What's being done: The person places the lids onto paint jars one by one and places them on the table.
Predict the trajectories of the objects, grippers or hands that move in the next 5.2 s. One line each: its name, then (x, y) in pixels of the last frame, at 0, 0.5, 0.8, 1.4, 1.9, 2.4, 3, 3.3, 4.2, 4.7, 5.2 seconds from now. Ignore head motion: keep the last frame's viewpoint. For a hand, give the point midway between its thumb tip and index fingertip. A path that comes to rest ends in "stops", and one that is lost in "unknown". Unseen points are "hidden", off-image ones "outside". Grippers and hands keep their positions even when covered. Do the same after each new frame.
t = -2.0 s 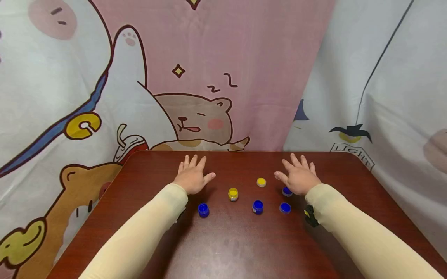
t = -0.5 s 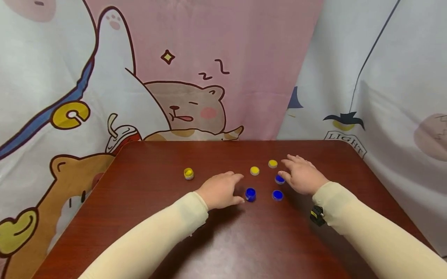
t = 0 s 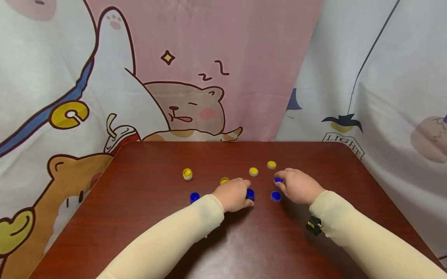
blue paint jar: (250, 195) (250, 196) (249, 196) (246, 195) (244, 193) (243, 193) (241, 194) (241, 193) stops
blue jar lid: (276, 196) (276, 196) (275, 196) (268, 189) (256, 188) (248, 189) (246, 191) stops
left hand: (254, 195) (254, 197) (254, 198) (251, 197) (249, 195) (248, 196) (247, 197) stops
right hand: (279, 182) (278, 191) (277, 200) (270, 192) (257, 192) (250, 192) stops

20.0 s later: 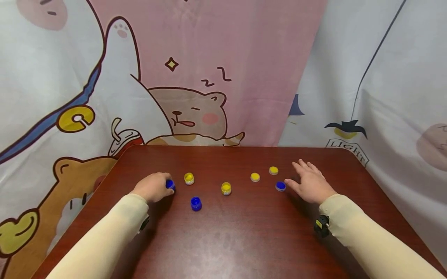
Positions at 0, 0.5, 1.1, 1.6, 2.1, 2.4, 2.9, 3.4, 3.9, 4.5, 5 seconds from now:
left hand: (174, 187) (173, 189) (173, 188) (191, 190) (199, 204) (200, 207) stops

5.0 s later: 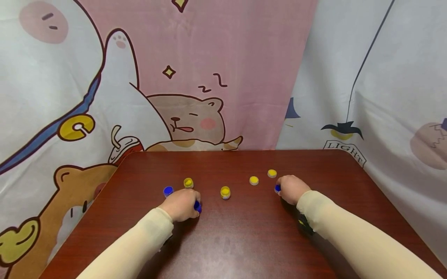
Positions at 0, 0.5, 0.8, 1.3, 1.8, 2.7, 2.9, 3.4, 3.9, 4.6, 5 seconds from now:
blue paint jar: (198, 207) (197, 207) (200, 200) (211, 196) (227, 193) (235, 195) stops
blue jar lid: (279, 188) (279, 188) (277, 185) (266, 183) (256, 184) (245, 190) (243, 192) (243, 193) stops
left hand: (200, 213) (200, 212) (204, 205) (217, 199) (231, 197) (240, 198) stops
right hand: (281, 192) (281, 192) (279, 188) (267, 186) (257, 187) (247, 194) (246, 195) (245, 197) stops

